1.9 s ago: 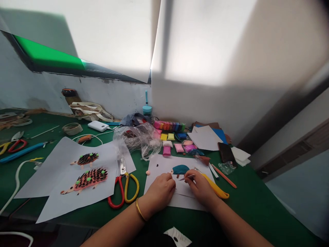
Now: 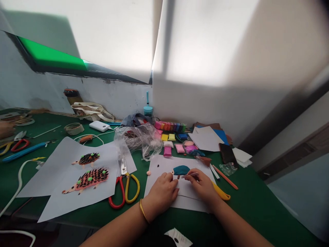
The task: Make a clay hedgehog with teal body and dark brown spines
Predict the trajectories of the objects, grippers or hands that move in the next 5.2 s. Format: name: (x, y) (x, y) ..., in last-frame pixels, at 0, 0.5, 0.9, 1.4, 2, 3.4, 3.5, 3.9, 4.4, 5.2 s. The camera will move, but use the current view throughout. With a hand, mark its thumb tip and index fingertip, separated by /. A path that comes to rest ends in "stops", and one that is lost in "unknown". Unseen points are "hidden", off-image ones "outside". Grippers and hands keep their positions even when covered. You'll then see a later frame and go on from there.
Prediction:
thin pinkish sculpting stick: (190, 175) (192, 173) (188, 175) (191, 180) (190, 184) (195, 182) stops
left hand: (177, 190)/(178, 185) (180, 190)/(181, 178) (178, 188)/(179, 180) (177, 188)/(178, 180) (176, 185)/(180, 179) (177, 202)/(180, 192) (178, 201)/(179, 189) (178, 205)/(180, 190) (177, 199)/(176, 185) (178, 205)/(178, 187)
right hand: (189, 175)/(188, 175) (190, 173)/(190, 173) (187, 175)/(188, 175) (189, 180)/(190, 180) (193, 187)/(187, 184) (196, 185)/(190, 180) stops

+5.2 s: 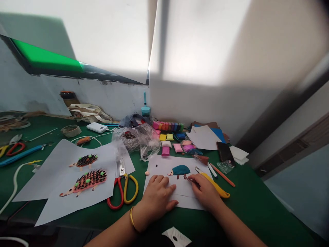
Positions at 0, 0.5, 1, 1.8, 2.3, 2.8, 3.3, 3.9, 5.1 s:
yellow utility knife: (214, 185) (214, 185) (214, 185) (191, 187) (186, 188) (186, 188) (189, 192) (209, 179) (210, 182)
thin pinkish sculpting stick: (193, 181) (193, 181) (190, 184) (188, 190) stops
left hand: (176, 204)/(176, 186) (177, 205)/(175, 186) (176, 204)/(176, 187) (170, 194)/(173, 187) stops
right hand: (193, 182)/(188, 179) (193, 182)/(188, 179) (192, 185)/(187, 184) (193, 188)/(186, 182) (189, 189)/(182, 186) (189, 189)/(183, 185) (193, 195)/(186, 189) (195, 184)/(189, 177) (182, 192)/(176, 186)

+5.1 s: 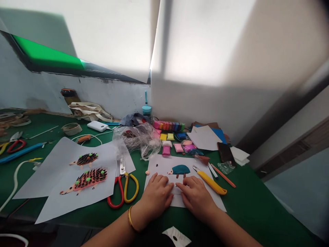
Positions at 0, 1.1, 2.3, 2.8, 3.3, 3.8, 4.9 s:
thin pinkish sculpting stick: (188, 190) (188, 190) (188, 190) (188, 190) (197, 189) (206, 188) (206, 188)
small brown clay piece: (175, 184) (179, 182) (184, 178) (185, 183) stops
right hand: (182, 192)/(176, 186) (180, 188)/(178, 190) (188, 175)/(184, 178) (190, 189)/(190, 188) (194, 187)/(187, 183) (182, 194)/(174, 186) (178, 186)/(173, 184)

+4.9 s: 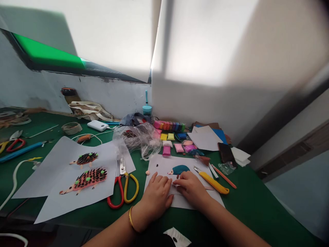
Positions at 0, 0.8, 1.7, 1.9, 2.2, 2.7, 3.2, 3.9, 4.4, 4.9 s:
left hand: (173, 195)/(173, 181) (172, 194)/(175, 188) stops
right hand: (178, 186)/(174, 185) (188, 173)/(187, 177) (187, 177)/(186, 178) (188, 175)/(185, 178) (190, 182)/(184, 180) (192, 180)/(184, 178) (191, 182)/(183, 180) (192, 179)/(184, 175) (191, 181)/(186, 180) (191, 191)/(185, 187)

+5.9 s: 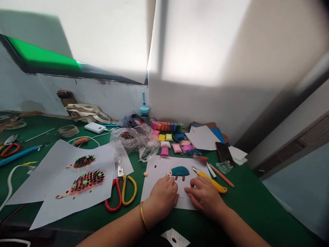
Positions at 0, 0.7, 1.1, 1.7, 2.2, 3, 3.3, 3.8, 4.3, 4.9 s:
yellow utility knife: (211, 181) (210, 180) (204, 189) (201, 197) (202, 197) (207, 178) (208, 179) (209, 174) (214, 179) (214, 179)
left hand: (177, 195)/(174, 191) (180, 195)/(186, 192) stops
right hand: (189, 192)/(183, 189) (207, 180)/(201, 173) (204, 190)/(197, 182) (201, 196)/(193, 191) (201, 197)/(194, 191) (203, 180)/(199, 175) (203, 179)/(202, 180) (205, 176)/(203, 176) (198, 181)/(193, 179) (196, 180)/(190, 177)

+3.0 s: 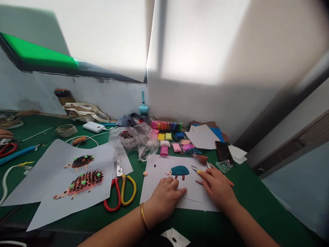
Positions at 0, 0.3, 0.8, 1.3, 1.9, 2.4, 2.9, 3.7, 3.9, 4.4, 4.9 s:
yellow utility knife: (208, 178) (208, 178) (209, 174) (214, 179) stops
left hand: (180, 195)/(187, 191) (180, 196)/(186, 191) (180, 195)/(186, 191) (180, 194)/(187, 190) (182, 195)/(187, 193) (180, 196)/(183, 196) (181, 196)/(187, 193) (181, 197)/(185, 195) (181, 197)/(184, 196) (181, 197)/(182, 196) (179, 198)/(181, 199)
right hand: (203, 179)/(200, 174) (203, 178)/(202, 179) (206, 175)/(204, 176) (198, 180)/(193, 178) (196, 180)/(190, 176) (198, 181)/(191, 179) (194, 190)/(184, 187) (198, 189)/(192, 190) (202, 189)/(193, 187) (187, 188)/(186, 190) (191, 186)/(187, 187)

